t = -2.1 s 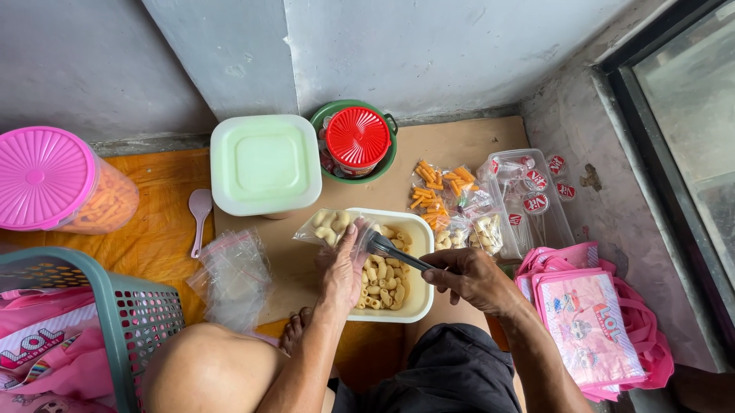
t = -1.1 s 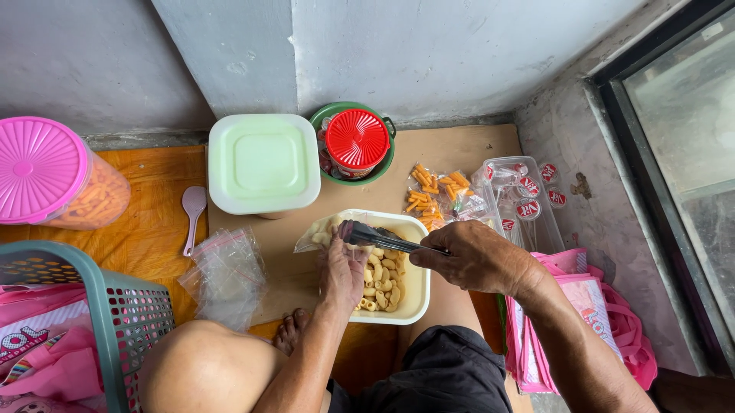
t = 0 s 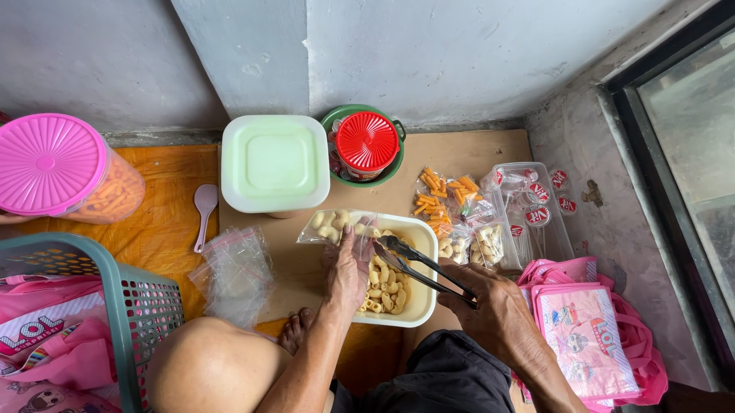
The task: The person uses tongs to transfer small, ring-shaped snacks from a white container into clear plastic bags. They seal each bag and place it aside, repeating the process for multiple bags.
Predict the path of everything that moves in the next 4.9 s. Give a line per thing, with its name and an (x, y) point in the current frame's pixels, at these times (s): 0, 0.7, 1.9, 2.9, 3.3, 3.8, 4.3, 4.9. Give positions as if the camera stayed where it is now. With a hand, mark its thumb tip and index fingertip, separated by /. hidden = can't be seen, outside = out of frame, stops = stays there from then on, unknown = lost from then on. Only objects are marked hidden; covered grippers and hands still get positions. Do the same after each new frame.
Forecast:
black metal tongs: (423, 268) (421, 261) (420, 277) (403, 262) (402, 259) (429, 254) (410, 268) (418, 262)
pale curved snack piece: hidden hidden hidden hidden hidden (389, 218) (367, 233) hidden
left hand: (348, 225)/(349, 214) (368, 232)/(359, 220) (349, 217)/(344, 215) (351, 216)/(342, 210) (349, 216)/(340, 207) (347, 220)/(334, 208) (357, 227)/(352, 211) (365, 230)/(353, 211)
right hand: (442, 298)/(436, 262) (430, 289)/(437, 262) (431, 302)/(436, 277) (426, 289)/(420, 273) (424, 284)/(417, 271) (453, 285)/(447, 261) (432, 292)/(426, 273) (434, 287)/(430, 265)

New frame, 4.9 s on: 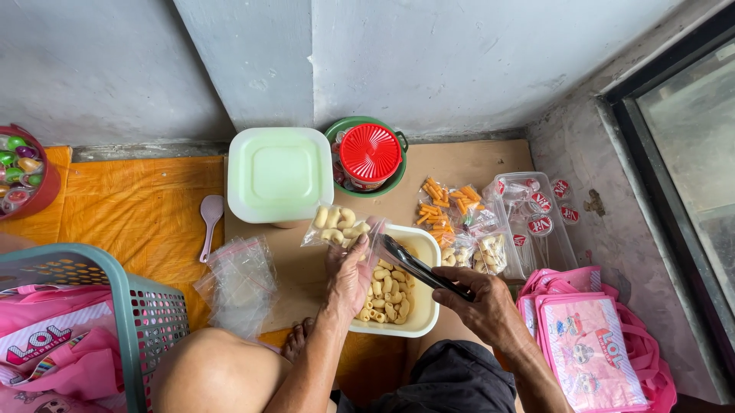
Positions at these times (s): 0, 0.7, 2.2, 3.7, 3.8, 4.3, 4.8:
clear zip bag of pale snacks: (340, 227) (336, 227) (463, 287) (456, 335) (457, 332) (456, 328) (453, 325)
left hand: (368, 238)/(356, 219) (361, 237)/(358, 223) (470, 282)/(455, 222) (458, 316)/(438, 280) (457, 313)/(438, 277) (454, 310)/(434, 279) (449, 311)/(430, 278)
right hand: (436, 295)/(432, 273) (438, 311)/(442, 274) (489, 289)/(480, 281) (479, 305)/(481, 298) (477, 308)/(479, 294) (465, 304)/(472, 298) (467, 305)/(479, 301)

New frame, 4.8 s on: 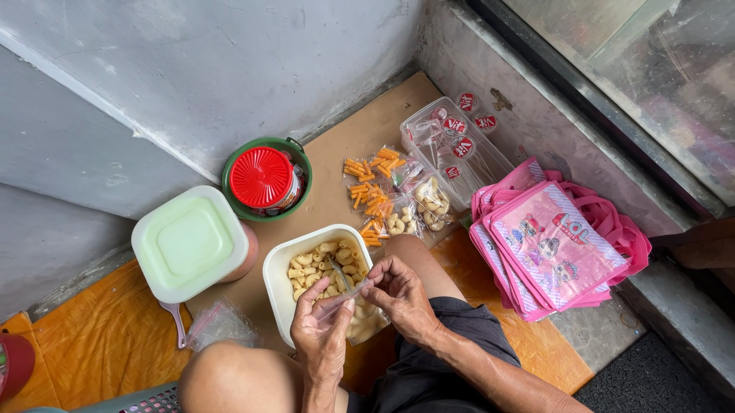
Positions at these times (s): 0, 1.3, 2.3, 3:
clear zip bag of pale snacks: (359, 313) (368, 303) (360, 334) (369, 291)
left hand: (351, 303)/(328, 280) (342, 307)/(321, 288) (340, 313)/(327, 302) (326, 305)/(315, 289)
right hand: (363, 290)/(371, 280) (385, 279)/(396, 270) (386, 310)/(389, 309) (395, 263)/(392, 268)

